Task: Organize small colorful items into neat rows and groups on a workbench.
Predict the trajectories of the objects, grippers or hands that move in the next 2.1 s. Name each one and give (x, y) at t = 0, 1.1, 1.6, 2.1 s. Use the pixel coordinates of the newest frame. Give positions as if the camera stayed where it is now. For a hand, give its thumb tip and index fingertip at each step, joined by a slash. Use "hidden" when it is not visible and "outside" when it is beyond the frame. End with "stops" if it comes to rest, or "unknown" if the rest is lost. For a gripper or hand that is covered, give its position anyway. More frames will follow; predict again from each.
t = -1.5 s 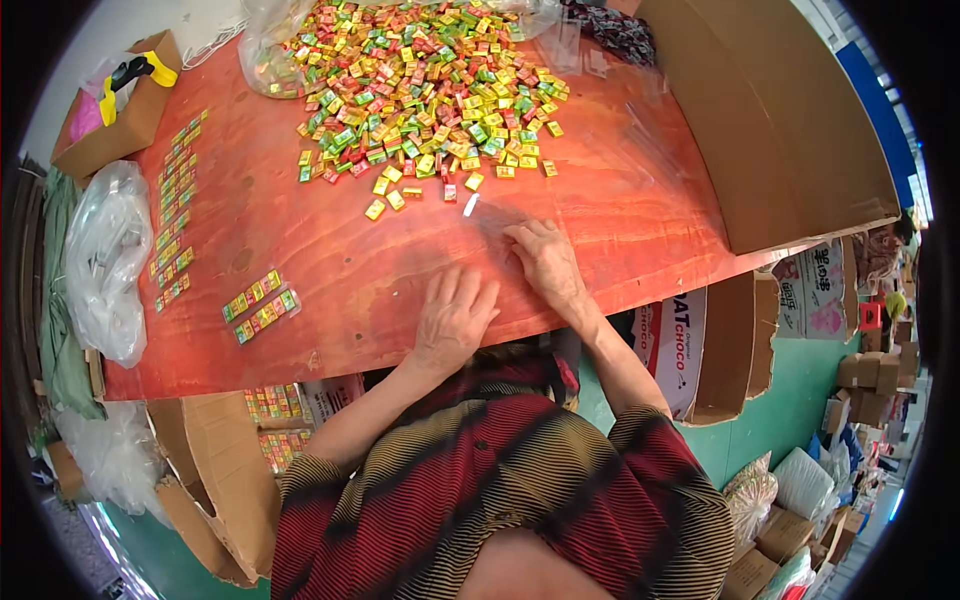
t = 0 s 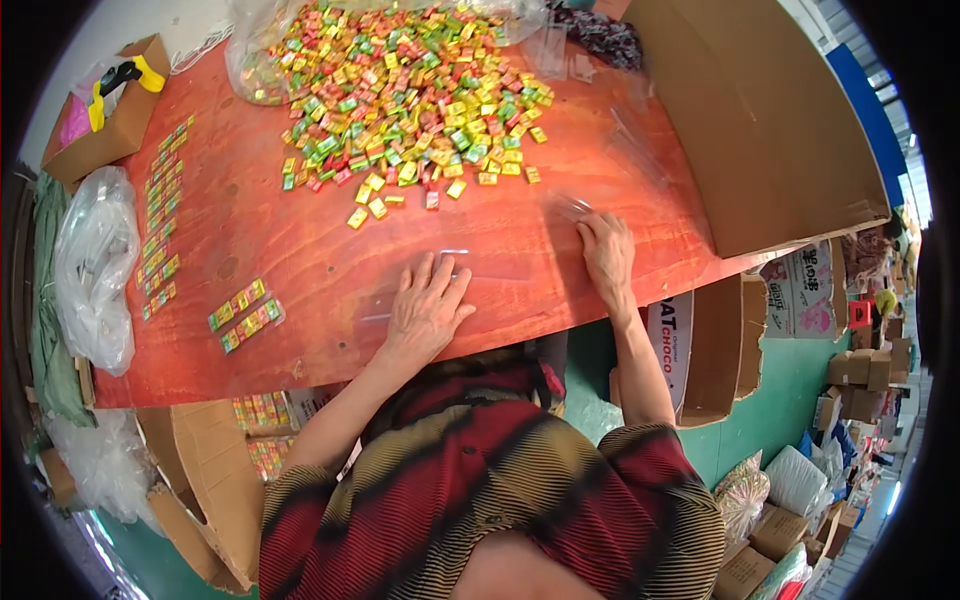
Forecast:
clear plastic tray: (579, 222) (576, 243) stops
small red candy box: hidden (342, 166) (372, 213) hidden
left hand: (470, 312)/(465, 274) (376, 243)/(368, 226) (375, 248)/(362, 221) (365, 246)/(356, 235)
right hand: (582, 229)/(586, 225) (358, 189)/(349, 181) (399, 216)/(385, 203) (371, 234)/(370, 228)

